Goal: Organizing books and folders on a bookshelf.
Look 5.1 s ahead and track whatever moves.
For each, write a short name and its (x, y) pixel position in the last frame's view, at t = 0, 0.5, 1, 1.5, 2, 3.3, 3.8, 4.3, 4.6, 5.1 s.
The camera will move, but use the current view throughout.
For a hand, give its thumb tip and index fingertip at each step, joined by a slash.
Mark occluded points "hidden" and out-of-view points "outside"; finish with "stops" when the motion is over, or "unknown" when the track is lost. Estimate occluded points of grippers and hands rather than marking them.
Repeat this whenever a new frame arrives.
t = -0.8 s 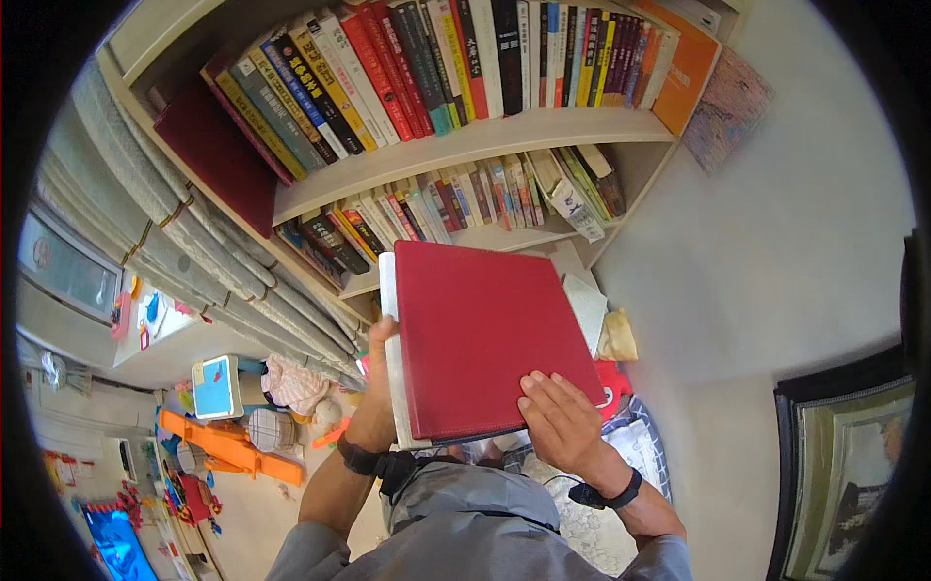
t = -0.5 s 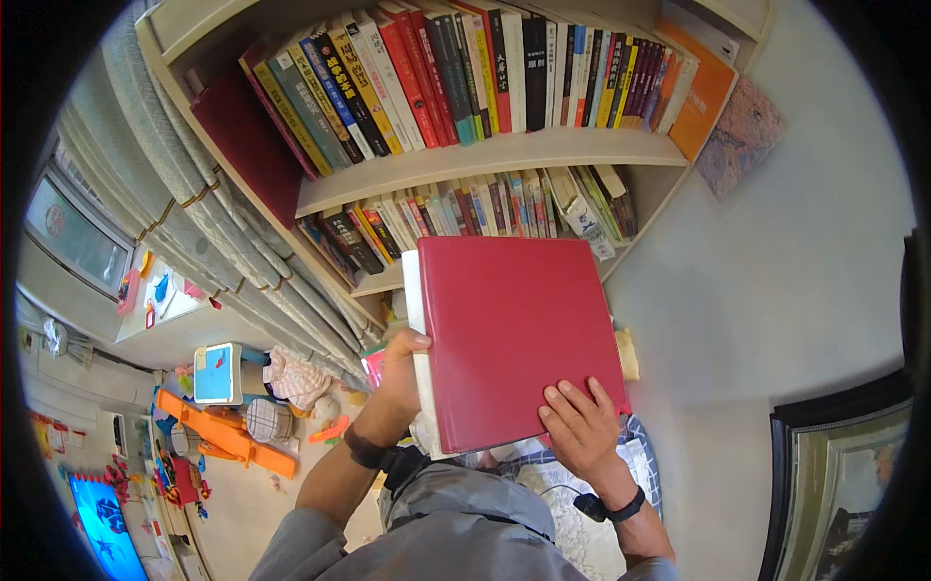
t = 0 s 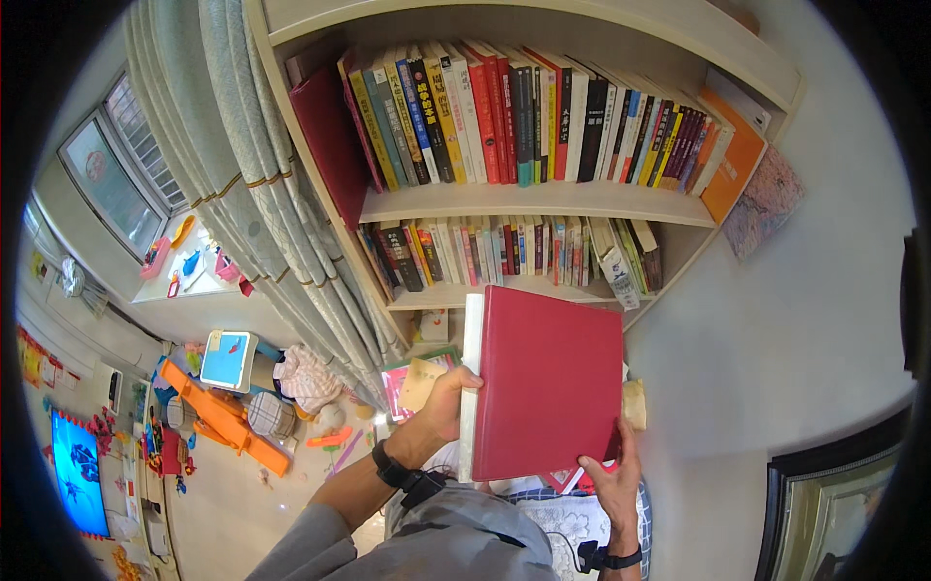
red photo album: (548, 382) (536, 397) (534, 415) (579, 467) (590, 503) (525, 394) (517, 387) (517, 399) (525, 405) (530, 406)
navy folder with white spine: (471, 381) (476, 396) (463, 395) (466, 407) (499, 390) hidden (477, 354) stops
left hand: (472, 372)/(502, 365) (479, 398)/(507, 384) (455, 401)/(485, 385) (420, 389)/(445, 384) (465, 371)/(479, 369) (473, 369)/(485, 361) (466, 346)/(498, 358) (455, 321)/(501, 336) (471, 328)/(508, 342) (477, 335)/(509, 351)
right hand: (577, 455)/(618, 414) (558, 442)/(586, 417) (581, 450)/(581, 439) (620, 503)/(620, 489) (616, 544)/(620, 533) (559, 437)/(565, 417) (546, 455)/(553, 434) (545, 460)/(545, 446) (522, 489)/(542, 452) (579, 470)/(594, 445)

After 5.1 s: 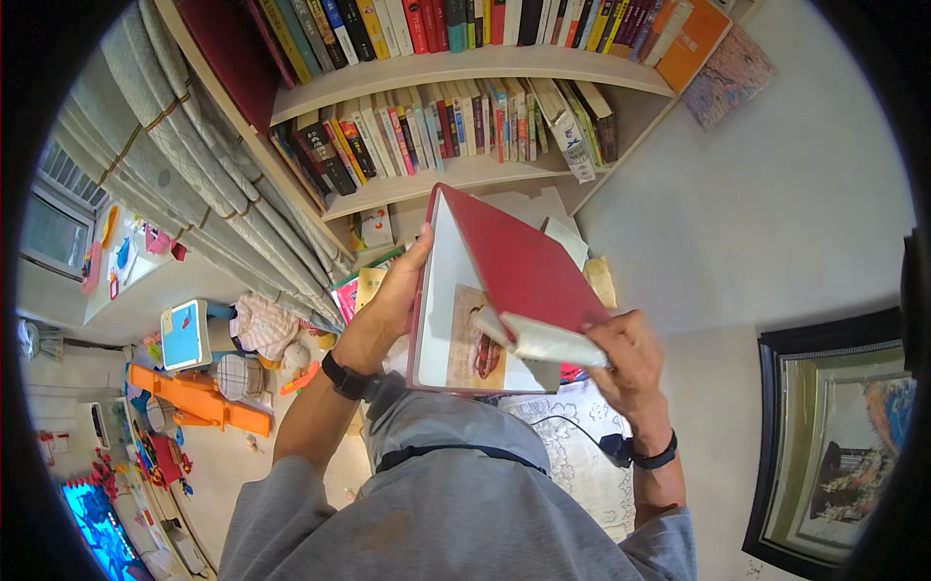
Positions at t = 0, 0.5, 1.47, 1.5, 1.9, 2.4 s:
red photo album: (502, 290) (508, 303) (506, 298) (507, 298) (518, 278) (520, 278)
left hand: (427, 220)/(466, 235) (433, 250)/(466, 263) (431, 260)/(462, 275) (431, 259)/(463, 275) (434, 254)/(466, 270) (433, 262)/(463, 278)
right hand: (572, 358)/(584, 326) (635, 267)/(643, 250) (630, 293)/(629, 242) (632, 291)/(630, 240) (655, 268)/(662, 224) (687, 281)/(686, 248)

